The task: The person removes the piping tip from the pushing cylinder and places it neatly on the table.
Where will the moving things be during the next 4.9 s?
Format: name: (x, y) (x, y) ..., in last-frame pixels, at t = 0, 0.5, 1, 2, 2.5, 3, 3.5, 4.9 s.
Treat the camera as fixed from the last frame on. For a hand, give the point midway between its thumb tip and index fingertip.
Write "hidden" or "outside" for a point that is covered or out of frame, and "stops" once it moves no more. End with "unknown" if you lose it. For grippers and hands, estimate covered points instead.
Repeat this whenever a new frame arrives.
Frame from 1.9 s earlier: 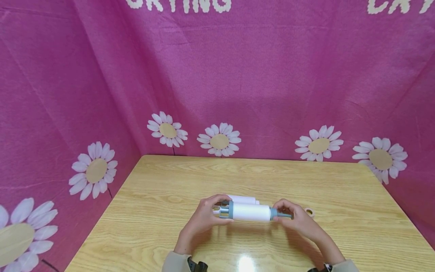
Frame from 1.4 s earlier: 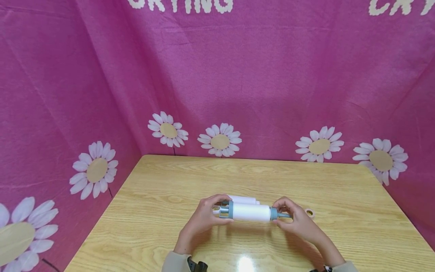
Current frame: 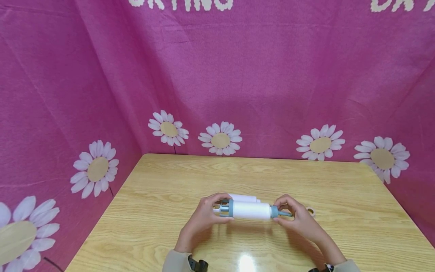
white piping cylinder with blue plunger cap: (245, 210) (242, 215) (240, 220) (237, 223) stops
blue screw ring: (275, 212) (280, 210) (278, 212) (277, 213) (277, 213) (267, 214) (257, 215) (251, 215)
long blue piping tip: (285, 213) (288, 214) (286, 216) (285, 217) (285, 216) (275, 217) (265, 218) (259, 216)
left hand: (235, 205) (232, 209) (231, 215) (229, 219) (230, 212) (239, 208) (251, 212) (251, 212)
right hand: (274, 209) (279, 207) (278, 209) (277, 210) (277, 209) (267, 211) (258, 212) (263, 214)

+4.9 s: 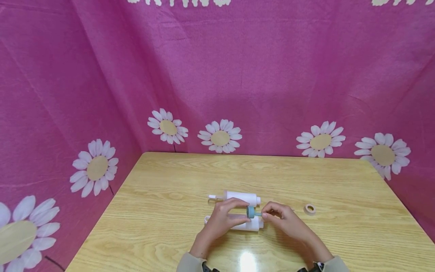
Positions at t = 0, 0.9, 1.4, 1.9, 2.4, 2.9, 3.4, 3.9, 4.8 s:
blue screw ring: (251, 212) (252, 214) (255, 214) (263, 213) (279, 213) (293, 215) (301, 216) (311, 218) (328, 223)
long blue piping tip: (258, 214) (247, 214) (248, 214) (247, 211) (248, 211) (255, 213) (263, 214) (272, 215) (285, 218)
left hand: (251, 209) (252, 210) (250, 211) (248, 210) (250, 209) (256, 211) (264, 213) (272, 214) (285, 216)
right hand: (262, 211) (257, 208) (256, 210) (263, 210) (279, 209) (292, 212) (301, 213) (310, 215) (326, 220)

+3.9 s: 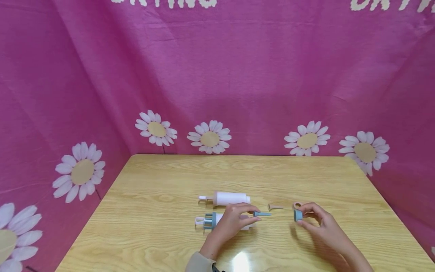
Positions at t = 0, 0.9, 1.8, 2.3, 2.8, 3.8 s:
blue screw ring: (298, 215) (314, 220) (310, 224) stops
long blue piping tip: (261, 214) (273, 216) (275, 219) (277, 220) (281, 223) (278, 226)
left hand: (261, 212) (273, 214) (274, 217) (277, 219) (280, 222) (276, 226)
right hand: (297, 212) (312, 216) (306, 221) stops

